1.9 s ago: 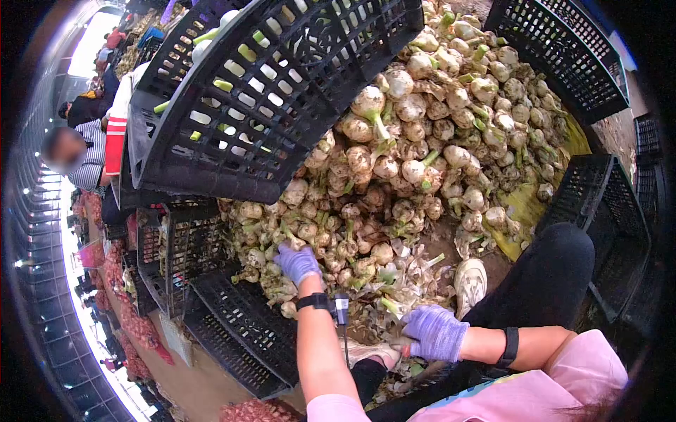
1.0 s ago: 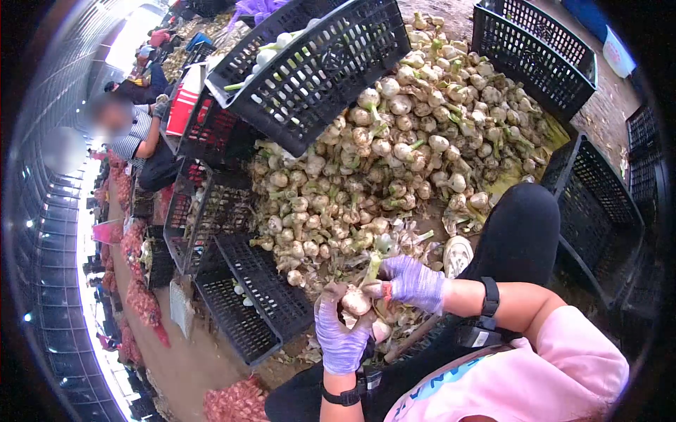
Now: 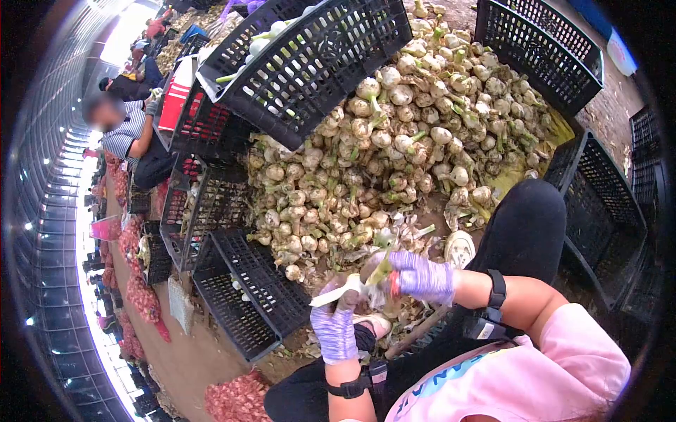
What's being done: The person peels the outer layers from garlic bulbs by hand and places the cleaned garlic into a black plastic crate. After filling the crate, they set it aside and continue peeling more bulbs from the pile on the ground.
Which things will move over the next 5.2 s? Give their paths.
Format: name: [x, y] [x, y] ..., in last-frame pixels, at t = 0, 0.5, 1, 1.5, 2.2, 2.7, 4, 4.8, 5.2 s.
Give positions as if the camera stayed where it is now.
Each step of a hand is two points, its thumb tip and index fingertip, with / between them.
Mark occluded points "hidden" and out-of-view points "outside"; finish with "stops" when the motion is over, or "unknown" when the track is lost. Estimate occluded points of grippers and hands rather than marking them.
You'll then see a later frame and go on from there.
small red-handled knife: [393, 283] [388, 289] [392, 312] [390, 305] [388, 291] [390, 302] [393, 280] [398, 251] [389, 302]
small garlic bulb with stem: [354, 289] [342, 298] [318, 279] [337, 237] [346, 324] [359, 342] [369, 333] [354, 335] [349, 332]
garlic bulb with green stem: hidden hidden hidden hidden [351, 302] [365, 315] [364, 300] [343, 302] [359, 299]
left hand: [352, 293]/[341, 280] [328, 317]/[320, 297] [309, 262]/[308, 262] [343, 241]/[327, 230] [380, 313]/[340, 286] [394, 330]/[349, 301] [353, 307]/[356, 278] [357, 318]/[328, 284] [378, 317]/[342, 290]
right hand: [381, 280]/[373, 279] [379, 295]/[363, 270] [396, 313]/[382, 292] [386, 285]/[365, 249] [369, 288]/[361, 289] [375, 307]/[379, 298] [386, 279]/[370, 268] [383, 235]/[372, 225] [381, 303]/[373, 280]

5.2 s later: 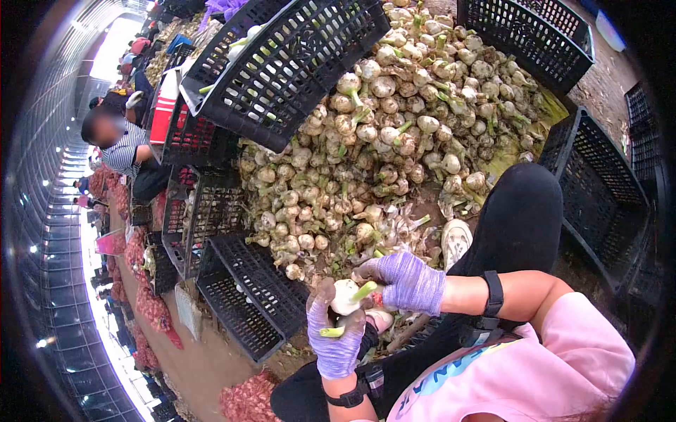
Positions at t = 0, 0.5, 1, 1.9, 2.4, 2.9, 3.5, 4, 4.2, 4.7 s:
small red-handled knife: [376, 299] [375, 305] [396, 246] [378, 299] [376, 274] [331, 100] [321, 63] [314, 40] [311, 32] [308, 29]
small garlic bulb with stem: [337, 330] [330, 326] [317, 329] hidden hidden hidden hidden hidden hidden hidden
garlic bulb with green stem: [345, 296] [342, 289] [289, 310] [207, 44] hidden hidden hidden hidden hidden hidden
left hand: [365, 314]/[328, 288] [352, 305]/[332, 291] [302, 318]/[289, 298] [156, 152]/[176, 136] [177, 126]/[166, 125] [233, 47]/[236, 28] [271, 50]/[277, 45] [317, 67]/[328, 65] [319, 67]/[329, 65] [132, 104]/[131, 94]
right hand: [368, 299]/[359, 277] [369, 293]/[364, 282] [378, 245]/[373, 226] [380, 298]/[370, 285] [369, 274]/[373, 266] [322, 101]/[319, 69] [321, 29]/[290, 3] [316, 31]/[288, 4] [319, 34]/[293, 6] [317, 29]/outside

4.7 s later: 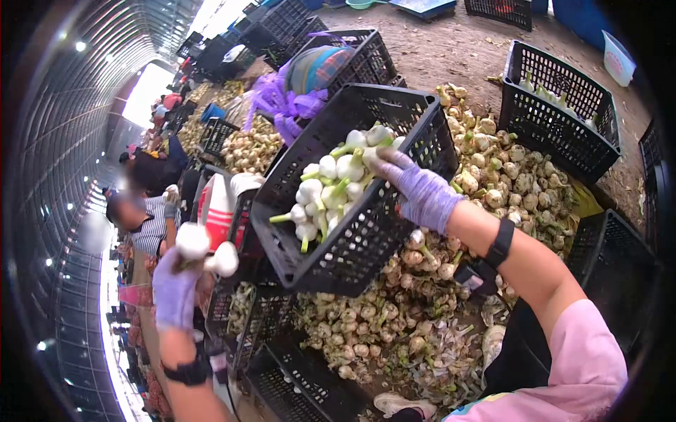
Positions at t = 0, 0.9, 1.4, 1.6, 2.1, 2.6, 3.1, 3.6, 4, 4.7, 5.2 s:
small red-handled knife: [399, 208] [421, 349] [424, 388] [428, 381] [450, 391] [451, 397] [449, 389] [445, 387] [451, 390] [447, 399] [445, 405]
large garlic bulb with stem: hidden [346, 353] [361, 349] [399, 358] [415, 403] [424, 408] [427, 407] [423, 406] [420, 412] outside [394, 414]
left hand: [204, 263]/[198, 247] [310, 348]/[298, 339] [352, 350]/[346, 341] [397, 364]/[382, 346] [440, 414]/[401, 400] [439, 411]/[414, 406] [443, 410]/[412, 406] [400, 413]/[419, 393] [431, 415]/[413, 396] outside outside/[370, 404]
right hand: [405, 203]/[376, 160] [433, 396]/[435, 385] [421, 386]/[414, 368] [420, 382]/[416, 355] [438, 397]/[427, 385] [438, 401]/[431, 392] [432, 396]/[442, 390] [437, 395]/[428, 380] [441, 391]/[443, 395] [461, 361]/[444, 354] [432, 410]/[426, 388]

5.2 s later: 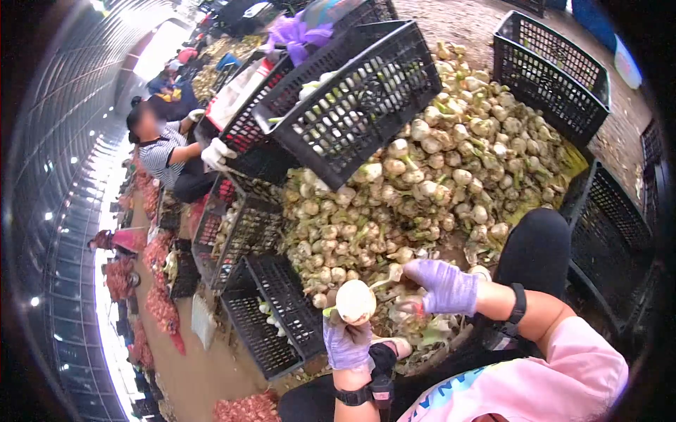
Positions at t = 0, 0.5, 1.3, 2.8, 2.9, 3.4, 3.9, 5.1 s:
small red-handled knife: [416, 308] [420, 284] [408, 293] hidden hidden [422, 264] [409, 301] [423, 277]
large garlic bulb with stem: [355, 302] [375, 283] [394, 280] [299, 94] [299, 94] hidden hidden hidden
large garlic bulb with stem: [371, 172] [371, 172] [371, 172] [371, 172] [371, 172] [390, 232] [391, 306] [398, 301]
left hand: [334, 315]/[331, 295] [355, 299]/[356, 287] [399, 302]/[380, 302] [356, 177]/[345, 172] [370, 172]/[358, 175] [388, 224]/[386, 221] [412, 319]/[380, 286] [383, 313]/[381, 291]
right hand: [401, 310]/[396, 284] [412, 270]/[403, 257] [406, 282]/[412, 274] [415, 281]/[418, 269] [421, 276]/[425, 266] [416, 261]/[418, 256] [391, 301]/[389, 293] [417, 294]/[412, 292]

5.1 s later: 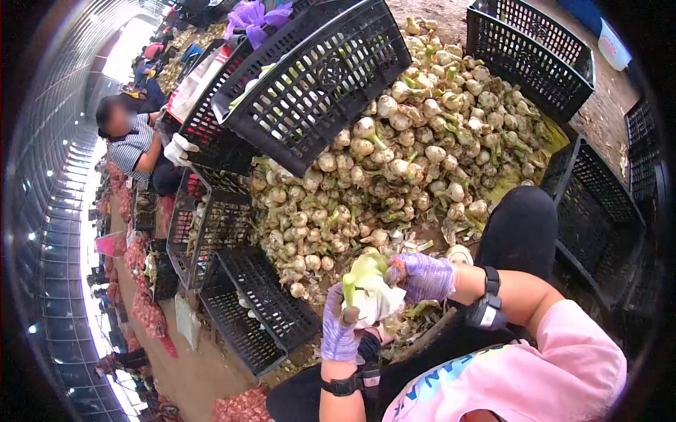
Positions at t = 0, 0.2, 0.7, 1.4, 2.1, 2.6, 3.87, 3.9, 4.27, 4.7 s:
small red-handled knife: [397, 266] [392, 275] [437, 221] [415, 232] [404, 251] [394, 271] [392, 288] [391, 287] [394, 273] [393, 279]
large garlic bulb with stem: [370, 295] [364, 293] [323, 303] [357, 298] [255, 208] [290, 46] hidden hidden hidden hidden
garlic bulb with green stem: hidden hidden hidden hidden hidden [340, 212] [363, 300] [363, 301] [369, 299] [355, 283]
left hand: [354, 310]/[352, 283] [364, 297]/[352, 285] [305, 321]/[304, 304] [329, 303]/[343, 286] [223, 238]/[239, 205] [339, 221]/[330, 210] [364, 310]/[354, 281] [347, 308]/[360, 281] [357, 300]/[355, 278] [354, 308]/[345, 301]
right hand: [391, 284]/[385, 282] [383, 278]/[381, 280] [407, 221]/[391, 200] [394, 237]/[389, 224] [392, 248]/[391, 243] [392, 263]/[386, 254] [379, 292]/[372, 280] [382, 291]/[373, 276] [387, 277]/[380, 280] [396, 233]/[385, 238]

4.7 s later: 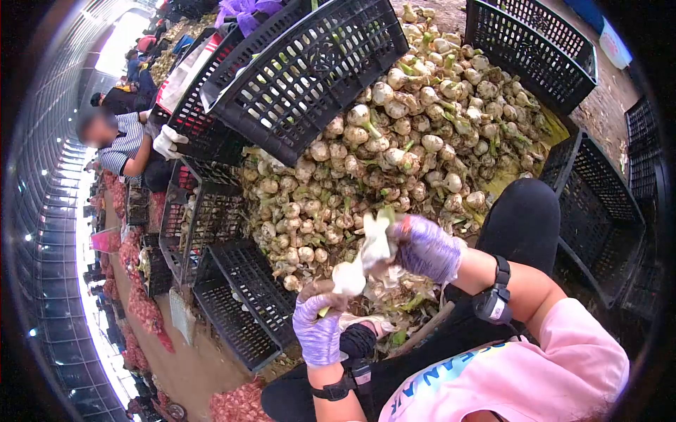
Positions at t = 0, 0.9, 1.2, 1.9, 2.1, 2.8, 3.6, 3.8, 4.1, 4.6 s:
small red-handled knife: [388, 274] [384, 288] [382, 279] [384, 269] [388, 260] [383, 285] [386, 284] [387, 272] [388, 292] [389, 296]
garlic bulb with green stem: [349, 279] [355, 281] [309, 296] hidden hidden hidden hidden hidden hidden hidden
small garlic bulb with stem: hidden hidden hidden hidden [345, 198] [358, 293] [363, 286] [362, 283] [360, 297] [360, 290]
left hand: [347, 305]/[339, 298] [361, 304]/[347, 296] [307, 312]/[291, 308] [349, 193]/[343, 184] [342, 205]/[332, 192] [382, 303]/[338, 273] [343, 293]/[359, 276] [376, 288]/[363, 272] [359, 299]/[354, 281] [350, 292]/[354, 276]
right hand: [392, 226]/[380, 232] [378, 285]/[375, 270] [374, 276]/[378, 267] [381, 267]/[386, 255] [387, 257]/[385, 243] [361, 283]/[363, 282] [378, 284]/[377, 264] [378, 276]/[376, 272] [374, 298]/[367, 287] [377, 296]/[366, 283]

